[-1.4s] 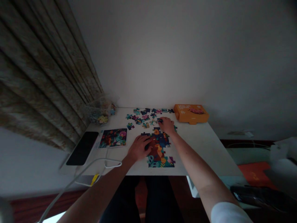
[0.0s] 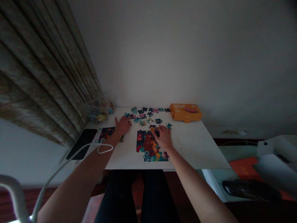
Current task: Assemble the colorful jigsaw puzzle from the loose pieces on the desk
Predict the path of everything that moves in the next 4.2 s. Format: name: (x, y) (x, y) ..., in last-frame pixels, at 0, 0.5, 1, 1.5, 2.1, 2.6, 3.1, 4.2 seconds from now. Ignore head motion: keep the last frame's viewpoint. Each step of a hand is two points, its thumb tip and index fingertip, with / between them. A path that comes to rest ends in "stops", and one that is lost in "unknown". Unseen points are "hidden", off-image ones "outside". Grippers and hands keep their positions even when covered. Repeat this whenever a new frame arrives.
turquoise leaf-patterned puzzle piece: hidden hidden (134, 118) (155, 132) (167, 127) (163, 146) (173, 141) (179, 135)
left hand: (130, 122)/(131, 118) (137, 123)/(136, 117) (138, 124)/(137, 119) (150, 137)/(153, 130) (154, 153)/(156, 145) stops
right hand: (153, 131)/(155, 129) (153, 131)/(155, 129) (154, 130)/(156, 128) (157, 131)/(156, 131) (170, 126)/(168, 127) (166, 143)/(165, 141) (175, 138)/(175, 137) unknown

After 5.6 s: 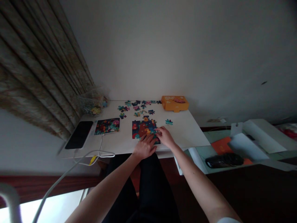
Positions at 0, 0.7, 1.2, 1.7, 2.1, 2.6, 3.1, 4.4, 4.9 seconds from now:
left hand: (156, 147)/(157, 140) (155, 146)/(156, 141) (151, 134)/(155, 129) (150, 133)/(154, 128) (150, 134)/(153, 130) (150, 137)/(152, 131) (144, 140)/(146, 134) (140, 137)/(142, 130) (141, 138)/(142, 130)
right hand: (157, 134)/(153, 131) (157, 138)/(152, 133) (155, 138)/(151, 132) (155, 139)/(151, 134) (155, 138)/(152, 134) (154, 138)/(151, 133) (154, 137)/(151, 133) (148, 107)/(148, 105) (144, 104)/(143, 101)

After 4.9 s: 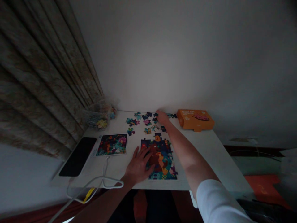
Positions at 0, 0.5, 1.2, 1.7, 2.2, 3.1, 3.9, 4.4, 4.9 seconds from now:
blue puzzle piece: hidden (162, 116) (178, 144) (177, 142) (164, 136) stops
navy and teal puzzle piece: (129, 121) (129, 121) (129, 121) (129, 121) (129, 121) (129, 121) (129, 121) (129, 121) (142, 129)
left hand: (152, 164)/(153, 153) (152, 163)/(154, 153) (155, 162)/(157, 154) (167, 159)/(165, 148) (167, 160)/(166, 149) (164, 158)/(165, 149) (132, 132)/(130, 126) (133, 125)/(131, 120) unknown
right hand: (156, 117)/(155, 112) (161, 117)/(162, 115) (178, 143)/(179, 141) (179, 142)/(178, 139) (165, 134)/(162, 132) (168, 150)/(165, 144) stops

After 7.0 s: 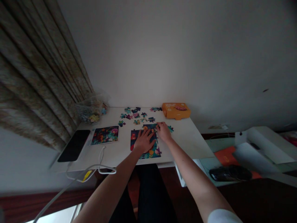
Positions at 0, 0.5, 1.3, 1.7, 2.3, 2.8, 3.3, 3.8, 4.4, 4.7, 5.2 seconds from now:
turquoise leaf-patterned puzzle piece: (171, 129) (171, 129) (171, 129) (171, 129) (171, 129) (171, 129) (171, 129) (171, 129) (173, 128) (172, 129) (171, 138)
dark purple patterned puzzle piece: (152, 120) (152, 120) (152, 120) (155, 122) (163, 127) (160, 125) (160, 126) (162, 126) stops
left hand: (155, 140)/(154, 133) (154, 140)/(154, 134) (151, 121)/(151, 119) (154, 126)/(153, 121) (157, 141)/(155, 134) (141, 147)/(142, 139) stops
right hand: (157, 126)/(155, 123) (154, 131)/(154, 128) (159, 129)/(159, 127) (160, 128)/(161, 124) (165, 125)/(163, 125) (165, 124)/(163, 125) (160, 129)/(159, 126) (161, 129)/(159, 127) (173, 131)/(172, 127) (173, 132)/(172, 128) (173, 141)/(171, 135)

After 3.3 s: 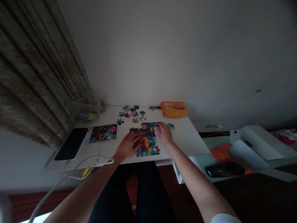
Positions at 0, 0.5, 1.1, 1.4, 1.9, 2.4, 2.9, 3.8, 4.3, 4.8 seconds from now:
turquoise leaf-patterned puzzle piece: (171, 126) (171, 126) (170, 126) (170, 127) (169, 136) stops
light aqua puzzle piece: (126, 108) (126, 108) (126, 108) (126, 108) (126, 108) (126, 108) (126, 108) (127, 109) (127, 109) (136, 117)
left hand: (140, 145)/(141, 137) (139, 144)/(141, 138) (139, 144)/(141, 138) (139, 144)/(141, 138) (139, 143)/(141, 137) (135, 130)/(137, 126) (139, 127)/(141, 124) (127, 111)/(126, 108) (126, 112)/(126, 107) (136, 121)/(133, 114)
right hand: (158, 127)/(157, 125) (159, 128)/(158, 125) (171, 129)/(170, 125) (171, 130)/(170, 126) (171, 139)/(169, 134) (167, 138)/(166, 133) stops

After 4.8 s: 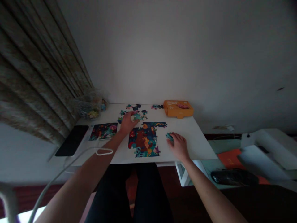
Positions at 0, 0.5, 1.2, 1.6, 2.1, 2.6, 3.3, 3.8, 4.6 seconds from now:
light aqua puzzle piece: (137, 116) (148, 145) (165, 145) (163, 144) (161, 143) (159, 144) (161, 141) stops
left hand: (136, 119)/(134, 112) (150, 147)/(148, 140) (154, 150)/(155, 144) (155, 152)/(155, 146) (154, 152)/(155, 146) (154, 152)/(154, 146) (155, 152)/(156, 147) (159, 152)/(161, 144) (159, 152)/(161, 145)
right hand: (169, 139)/(169, 134) (174, 138)/(173, 137) (164, 146)/(166, 147) (163, 141)/(164, 138) (160, 142)/(159, 138) (160, 142)/(158, 140) (170, 139)/(167, 136) (171, 139)/(171, 133) (168, 136)/(166, 135)

